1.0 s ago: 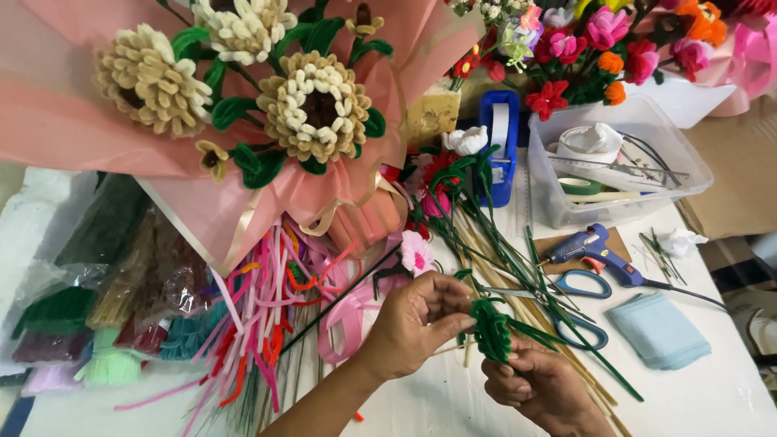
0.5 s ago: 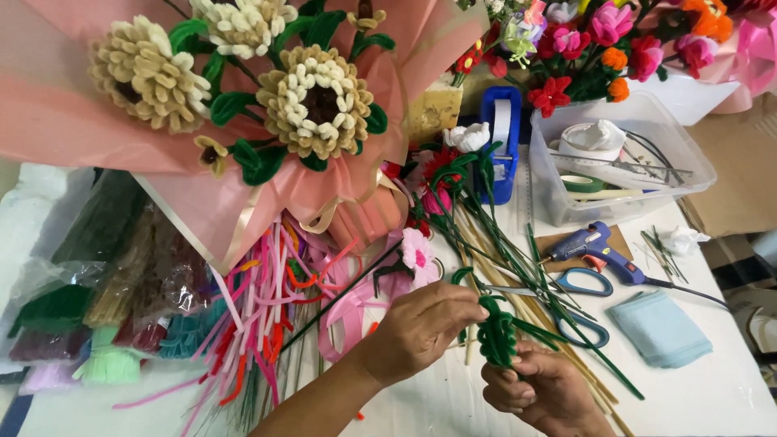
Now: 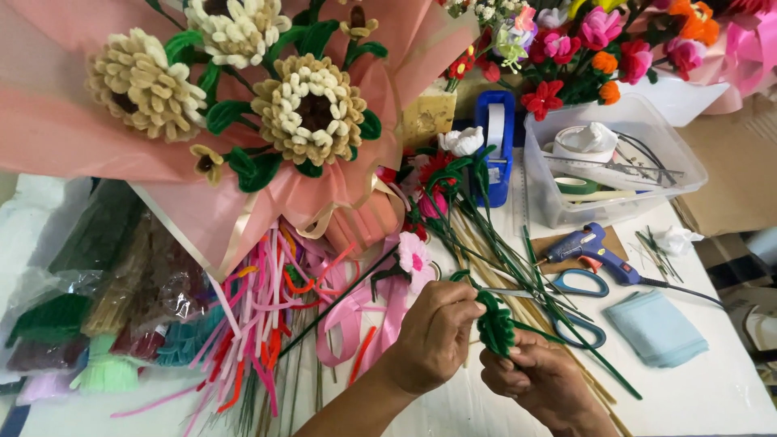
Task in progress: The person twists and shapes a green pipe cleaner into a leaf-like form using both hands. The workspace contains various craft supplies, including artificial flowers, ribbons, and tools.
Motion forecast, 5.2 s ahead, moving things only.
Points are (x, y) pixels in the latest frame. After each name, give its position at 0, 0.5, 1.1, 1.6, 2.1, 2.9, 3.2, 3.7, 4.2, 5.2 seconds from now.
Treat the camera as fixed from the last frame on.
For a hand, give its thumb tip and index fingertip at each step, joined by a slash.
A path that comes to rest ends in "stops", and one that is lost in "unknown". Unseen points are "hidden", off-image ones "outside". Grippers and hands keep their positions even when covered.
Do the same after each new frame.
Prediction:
green pipe cleaner leaf: (494, 323) (499, 320) (489, 317) (488, 320) (483, 321) (482, 319) (485, 320) (478, 322) (473, 313) (470, 303)
left hand: (470, 306)/(478, 307) (478, 310)/(479, 299) (491, 310)/(490, 279) (473, 301)/(483, 288) (476, 324)/(475, 299) (470, 319)/(469, 321) (479, 331)/(472, 336) (484, 344)/(482, 337) (478, 329)/(474, 323) (480, 321)/(487, 327)
right hand: (510, 351)/(515, 366) (515, 348)/(515, 362) (508, 344)/(507, 351) (499, 339)/(508, 354) (508, 339)/(505, 352) (497, 344)/(491, 350) (512, 339)/(512, 360) (508, 339)/(499, 338) (499, 332)/(495, 336) (489, 334)/(478, 334)

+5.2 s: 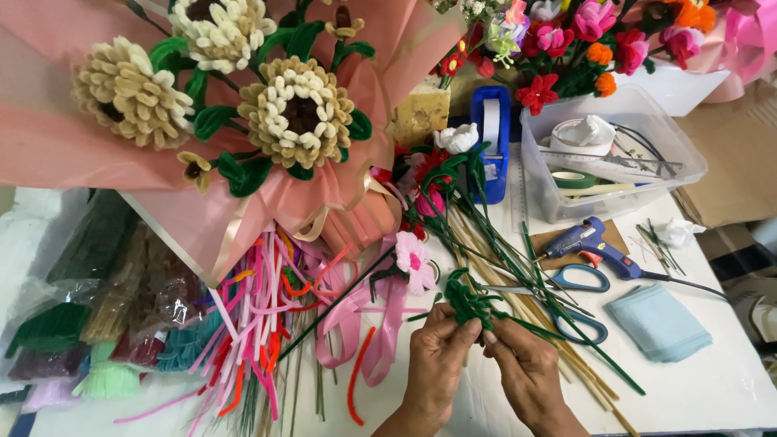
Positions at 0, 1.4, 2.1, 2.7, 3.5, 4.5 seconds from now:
green pipe cleaner leaf: (469, 303) (458, 299) (465, 302) (455, 305) (463, 338) (461, 375)
left hand: (478, 321)/(486, 328) (474, 323)/(483, 310) (484, 329)/(491, 322) (458, 331)/(468, 324) (461, 361)/(468, 377) (473, 389)/(477, 387)
right hand: (488, 335)/(478, 334) (484, 332)/(483, 344) (484, 339)/(479, 351) (479, 328)/(465, 326) (463, 333)/(443, 311) (454, 368)/(460, 380)

